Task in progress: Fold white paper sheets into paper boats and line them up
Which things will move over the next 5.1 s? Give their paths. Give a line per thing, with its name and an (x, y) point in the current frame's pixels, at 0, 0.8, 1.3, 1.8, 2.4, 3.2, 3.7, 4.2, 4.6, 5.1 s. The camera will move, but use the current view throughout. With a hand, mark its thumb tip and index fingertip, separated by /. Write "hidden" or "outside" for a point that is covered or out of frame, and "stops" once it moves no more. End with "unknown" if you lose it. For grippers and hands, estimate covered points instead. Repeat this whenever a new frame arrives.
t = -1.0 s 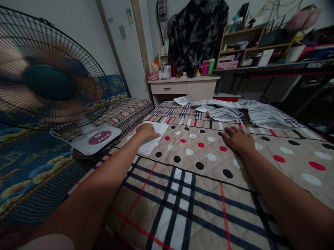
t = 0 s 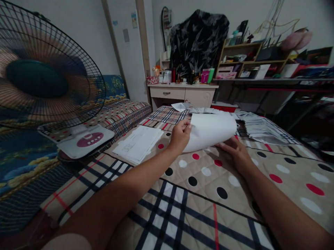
white paper sheet: (210, 131) (203, 145) (203, 139) (201, 141) (202, 139) (203, 142) stops
left hand: (191, 127)/(191, 127) (189, 137)/(192, 137) (190, 147)/(192, 140) (190, 144)/(189, 144) (193, 141)/(190, 139) (194, 134)/(190, 139) (191, 133)/(190, 134) stops
right hand: (217, 144)/(218, 135) (220, 143)/(216, 138) (216, 146)/(215, 145) (214, 146)/(219, 154) (214, 143)/(219, 148) (218, 141)/(219, 146) (221, 139)/(223, 141) (221, 139)/(226, 143) stops

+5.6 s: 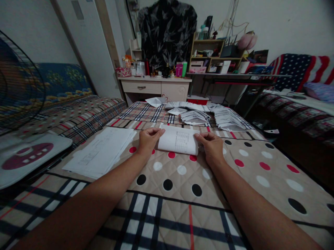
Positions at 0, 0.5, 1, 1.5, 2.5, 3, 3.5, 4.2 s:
white paper sheet: (178, 140) (178, 140) (178, 140) (179, 144) (179, 150) stops
left hand: (165, 130)/(163, 131) (165, 130)/(162, 131) (166, 130)/(162, 132) (165, 137)/(163, 131) (169, 154)/(171, 145) (167, 158)/(170, 144) (167, 157)/(171, 143) (210, 145)/(205, 134)
right hand: (194, 134)/(199, 137) (194, 134)/(199, 136) (195, 134)/(200, 137) (191, 139)/(198, 139) (192, 144)/(195, 144) (172, 131)/(176, 121) (164, 152)/(175, 141) unknown

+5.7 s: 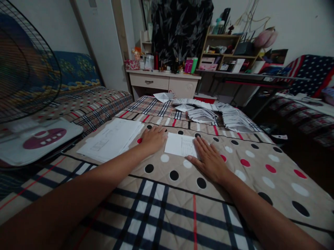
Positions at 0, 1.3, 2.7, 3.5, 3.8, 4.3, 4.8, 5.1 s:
white paper sheet: (184, 145) (187, 141) (187, 142) (188, 128) (196, 139) (191, 144) (189, 141) (188, 140)
left hand: (166, 136)/(166, 130) (177, 132)/(173, 131) (178, 133)/(174, 132) (180, 132)/(172, 131) (176, 124)/(177, 127) (182, 141)/(185, 142) (183, 146)/(180, 146) (182, 143)/(177, 145)
right hand: (189, 157)/(194, 140) (200, 144)/(203, 135) (200, 144)/(200, 139) (198, 149)/(201, 130) (202, 144)/(202, 136) (197, 148)/(197, 143) (196, 145)/(198, 155) (195, 145)/(199, 147)

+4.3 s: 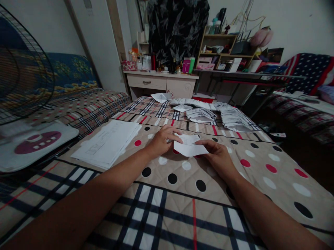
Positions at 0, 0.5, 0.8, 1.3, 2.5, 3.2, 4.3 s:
white paper sheet: (190, 145) (187, 142) (186, 141) (186, 137) (185, 144) stops
left hand: (180, 142)/(183, 143) (181, 147)/(178, 147) (180, 144)/(175, 146) (179, 140)/(177, 141) (180, 137)/(178, 137) (178, 135)/(176, 133) (178, 134)/(174, 134)
right hand: (196, 149)/(196, 144) (195, 146)/(197, 156) (194, 146)/(198, 148) unknown

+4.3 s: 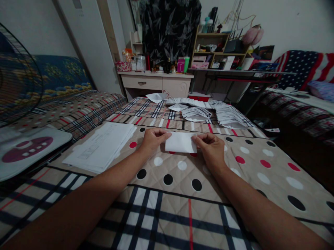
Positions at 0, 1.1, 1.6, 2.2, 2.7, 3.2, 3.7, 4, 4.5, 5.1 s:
white paper sheet: (181, 142) (181, 142) (181, 143) (181, 150) (178, 156) (173, 147) (172, 148) (170, 150) (181, 133) (183, 130)
left hand: (173, 134)/(169, 134) (174, 134)/(170, 134) (174, 134)/(170, 135) (178, 142)/(178, 140) (185, 148)/(179, 148) (177, 135)/(172, 140) (178, 137)/(172, 142) (179, 140)/(173, 143) (166, 126)/(166, 129) (191, 150)/(187, 147)
right hand: (192, 136)/(196, 139) (193, 136)/(197, 138) (193, 136)/(197, 139) (190, 141)/(199, 138) (185, 143)/(195, 140) (179, 147)/(182, 145) (181, 142)/(184, 155) (178, 147)/(183, 158) (188, 136)/(191, 149) (190, 134)/(191, 146)

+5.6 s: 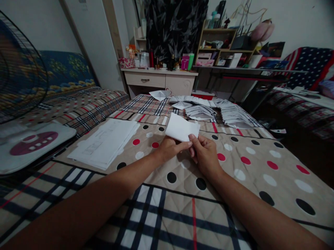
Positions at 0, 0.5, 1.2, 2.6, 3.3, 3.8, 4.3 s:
white paper sheet: (182, 129) (182, 131) (189, 131) (190, 140) (183, 146) stops
left hand: (191, 144)/(189, 146) (189, 136)/(182, 148) (176, 128)/(173, 134) (186, 141)/(181, 146) (182, 134)/(182, 129) (184, 134)/(184, 130) (185, 135)/(188, 132)
right hand: (190, 134)/(192, 150) (190, 135)/(192, 150) (196, 135)/(198, 147) (188, 142)/(188, 132) (185, 143)/(184, 144) (196, 136)/(197, 133) (197, 134)/(199, 135)

